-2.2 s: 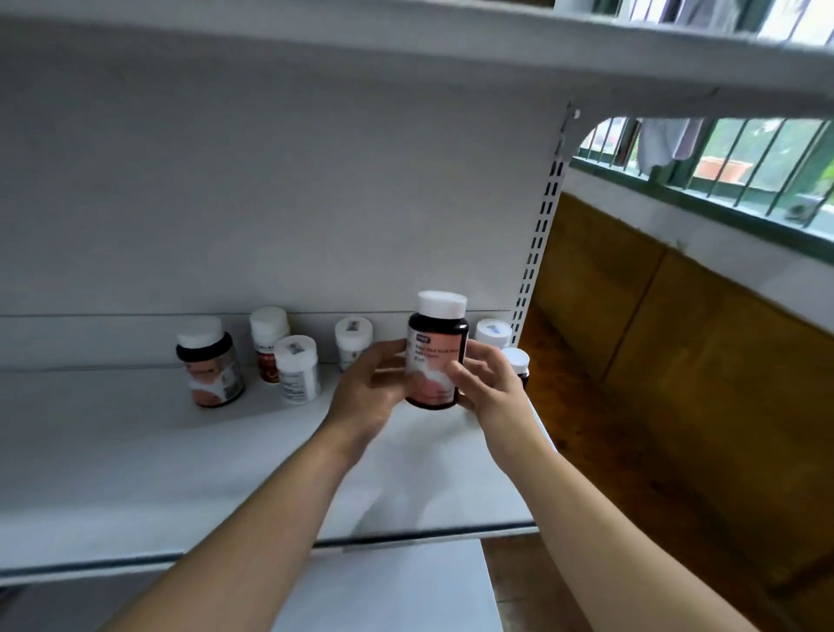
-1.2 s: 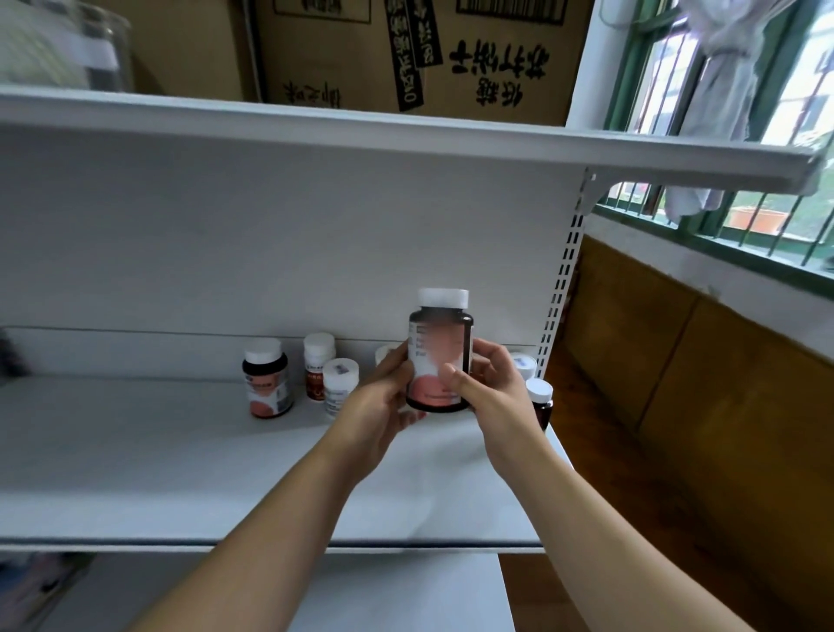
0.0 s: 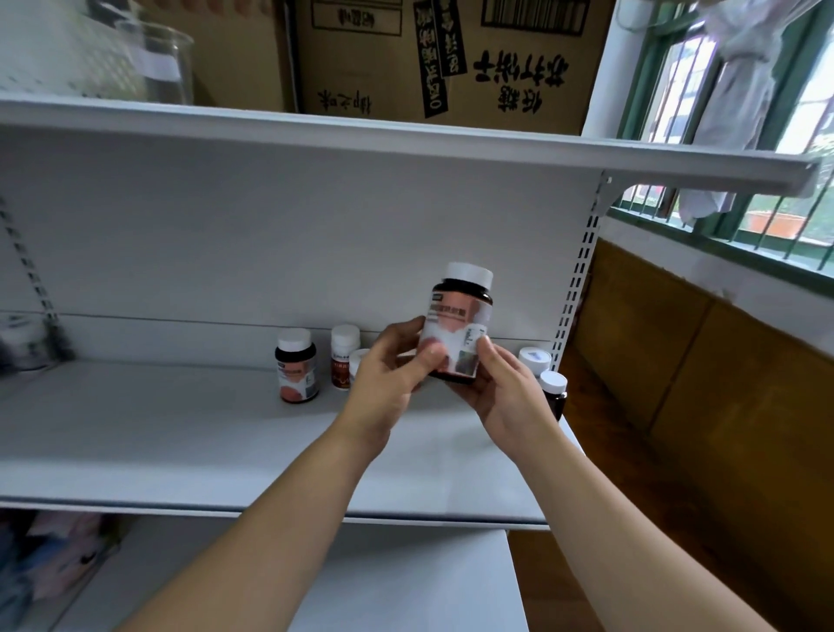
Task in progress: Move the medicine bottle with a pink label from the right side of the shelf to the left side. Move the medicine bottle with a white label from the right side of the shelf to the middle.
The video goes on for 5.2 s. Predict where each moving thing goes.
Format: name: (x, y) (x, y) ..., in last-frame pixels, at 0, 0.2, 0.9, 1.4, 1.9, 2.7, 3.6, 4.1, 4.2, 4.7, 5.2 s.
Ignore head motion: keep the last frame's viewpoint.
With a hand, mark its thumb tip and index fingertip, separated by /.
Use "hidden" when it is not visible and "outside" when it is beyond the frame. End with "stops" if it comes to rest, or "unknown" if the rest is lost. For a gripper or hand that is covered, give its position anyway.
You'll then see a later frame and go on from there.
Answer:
dark medicine bottle with pink label: (457, 323) (455, 325) (396, 338) (87, 434) outside outside outside outside outside outside outside
left hand: (443, 349)/(437, 322) (443, 344)/(442, 326) (385, 351)/(385, 340) (72, 464)/(76, 438) outside outside outside outside outside outside outside
right hand: (475, 337)/(451, 338) (480, 339)/(453, 340) (416, 354)/(406, 337) (125, 464)/(130, 425) outside outside outside outside outside outside outside

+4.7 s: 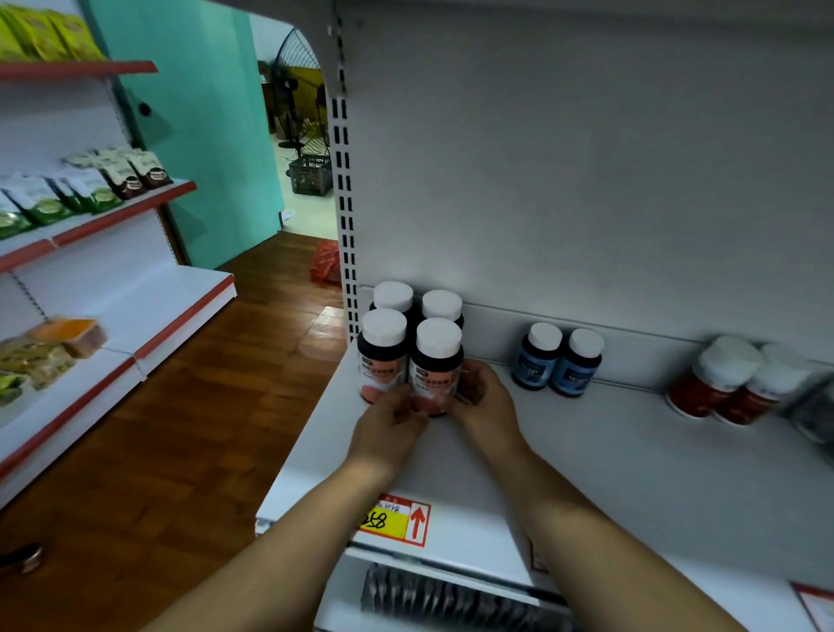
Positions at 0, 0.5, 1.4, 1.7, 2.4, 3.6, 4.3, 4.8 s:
left hand: (421, 407)/(420, 382) (452, 429)/(456, 409) unknown
right hand: (428, 398)/(448, 366) (490, 403)/(512, 368) unknown

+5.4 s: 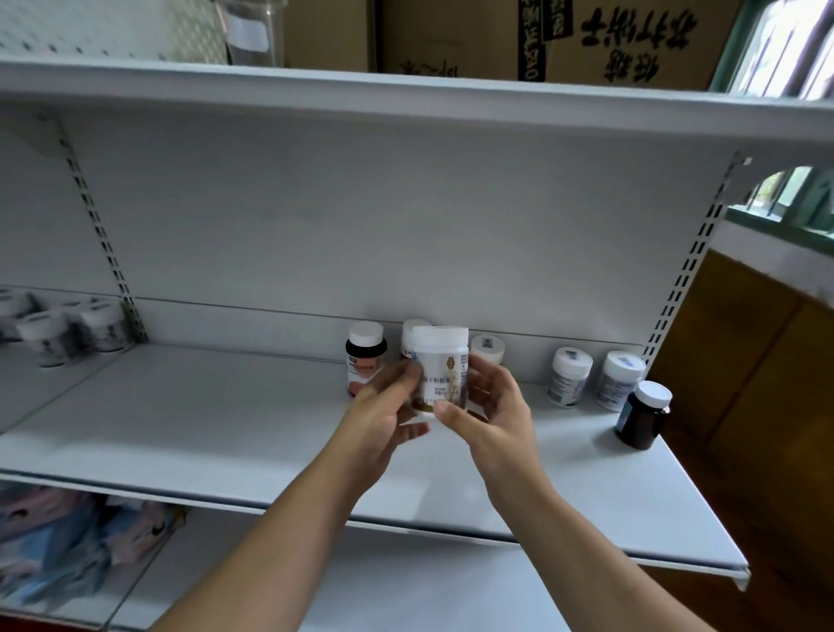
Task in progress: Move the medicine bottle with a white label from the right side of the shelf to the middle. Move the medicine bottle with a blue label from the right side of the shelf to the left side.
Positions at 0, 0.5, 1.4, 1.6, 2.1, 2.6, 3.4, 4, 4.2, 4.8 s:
white medicine bottle with white label: (439, 370) (417, 376) (90, 472) outside outside outside outside outside outside hidden
left hand: (418, 362)/(434, 356) (392, 370)/(418, 365) (37, 506)/(52, 480) outside outside outside outside outside outside (193, 532)/(235, 477)
right hand: (436, 409)/(454, 359) (415, 400)/(432, 361) (117, 508)/(85, 464) outside outside outside outside outside outside (228, 588)/(296, 527)

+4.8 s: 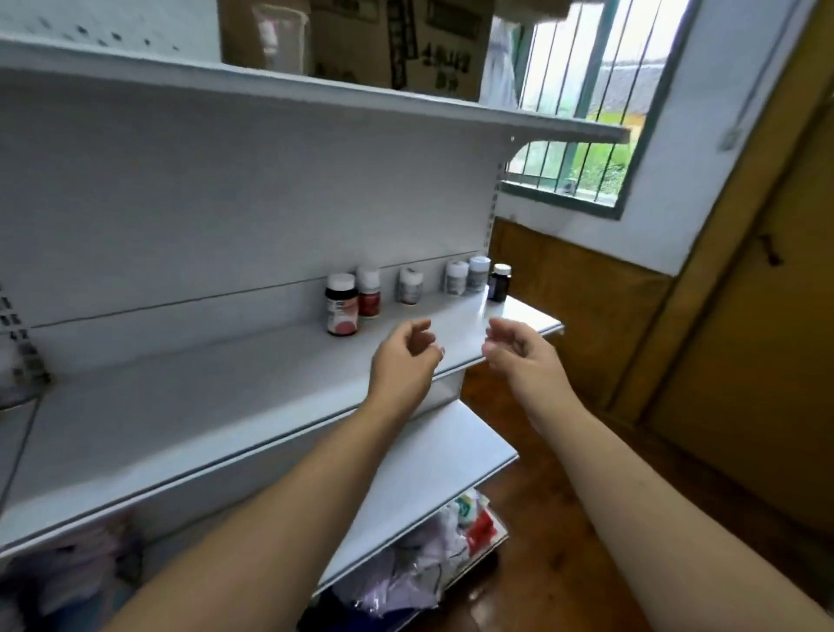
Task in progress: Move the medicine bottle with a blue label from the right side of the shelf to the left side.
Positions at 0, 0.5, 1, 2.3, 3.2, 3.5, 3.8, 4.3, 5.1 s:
dark medicine bottle with blue label: (499, 283) (499, 283) (499, 283) (519, 255) (517, 248) (522, 248) (517, 250) (504, 262) (376, 366)
left hand: (439, 347)/(432, 323) (534, 291)/(527, 279) (507, 290)/(494, 286) (518, 269)/(513, 251) (521, 262)/(512, 248) (519, 258)/(512, 248) (515, 261)/(508, 254) (493, 273)/(493, 267) (366, 392)/(373, 375)
right hand: (481, 346)/(485, 318) (549, 301)/(551, 288) (524, 289)/(519, 279) (522, 255)/(515, 249) (521, 252)/(512, 239) (527, 250)/(516, 239) (524, 262)/(516, 241) (517, 275)/(499, 254) (394, 390)/(359, 352)

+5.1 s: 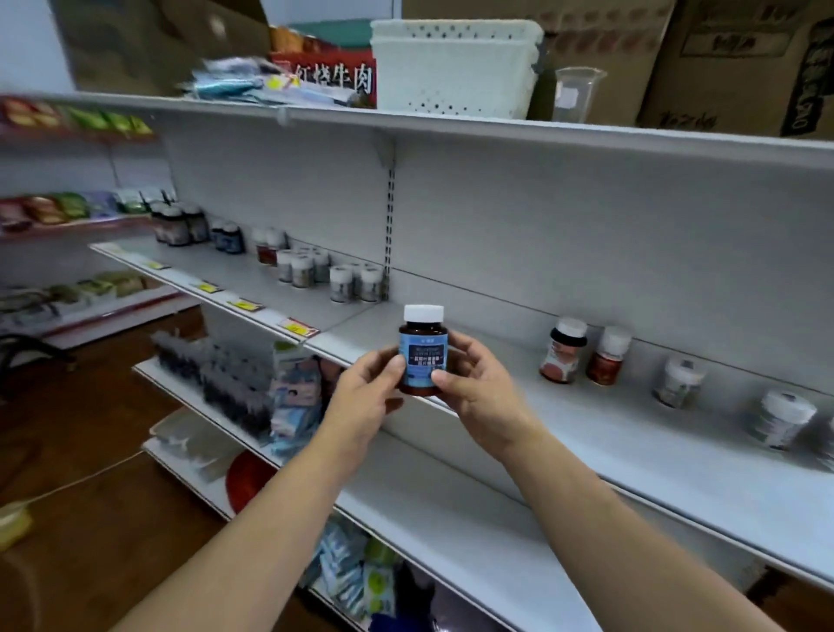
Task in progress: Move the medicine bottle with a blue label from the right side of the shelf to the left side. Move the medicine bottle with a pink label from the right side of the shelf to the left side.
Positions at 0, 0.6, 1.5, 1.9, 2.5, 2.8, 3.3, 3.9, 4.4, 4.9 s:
dark medicine bottle with blue label: (422, 349) (220, 277) (177, 229) (192, 236) (210, 242) stops
left hand: (400, 359)/(411, 351) (200, 276)/(205, 267) (163, 227)/(168, 222) (183, 239)/(193, 234) (200, 243)/(211, 239) (197, 241)/(209, 235) (173, 233)/(186, 230) (196, 276)/(220, 268) (379, 325)/(402, 315) (550, 364)/(557, 350)
right hand: (428, 381)/(429, 337) (221, 294)/(227, 267) (169, 237)/(181, 219) (182, 242)/(190, 224) (198, 245)/(212, 240) (199, 243)/(211, 239) (191, 232)/(197, 229) (209, 283)/(224, 278) (391, 340)/(407, 337) (585, 381)/(595, 376)

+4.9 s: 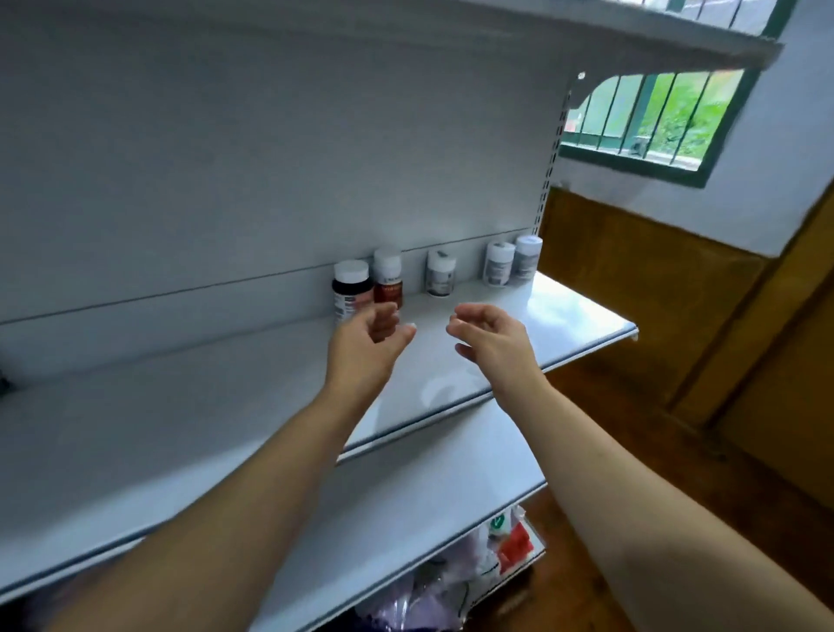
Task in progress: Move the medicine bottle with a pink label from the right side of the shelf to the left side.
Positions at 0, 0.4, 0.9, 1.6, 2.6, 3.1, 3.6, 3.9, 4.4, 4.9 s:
dark medicine bottle with pink label: (352, 292) (352, 292) (353, 300) (362, 264) (369, 236) (325, 249) (144, 389) outside hidden hidden
left hand: (413, 327)/(400, 307) (364, 330)/(356, 318) (347, 322)/(321, 300) (369, 281)/(342, 259) (374, 257)/(353, 243) (324, 261)/(319, 254) (135, 435)/(134, 398) outside unknown
right hand: (451, 321)/(453, 311) (399, 317)/(401, 304) (366, 322)/(364, 298) (375, 271)/(365, 257) (388, 239)/(366, 238) (342, 261)/(331, 238) (191, 404)/(155, 369) outside unknown

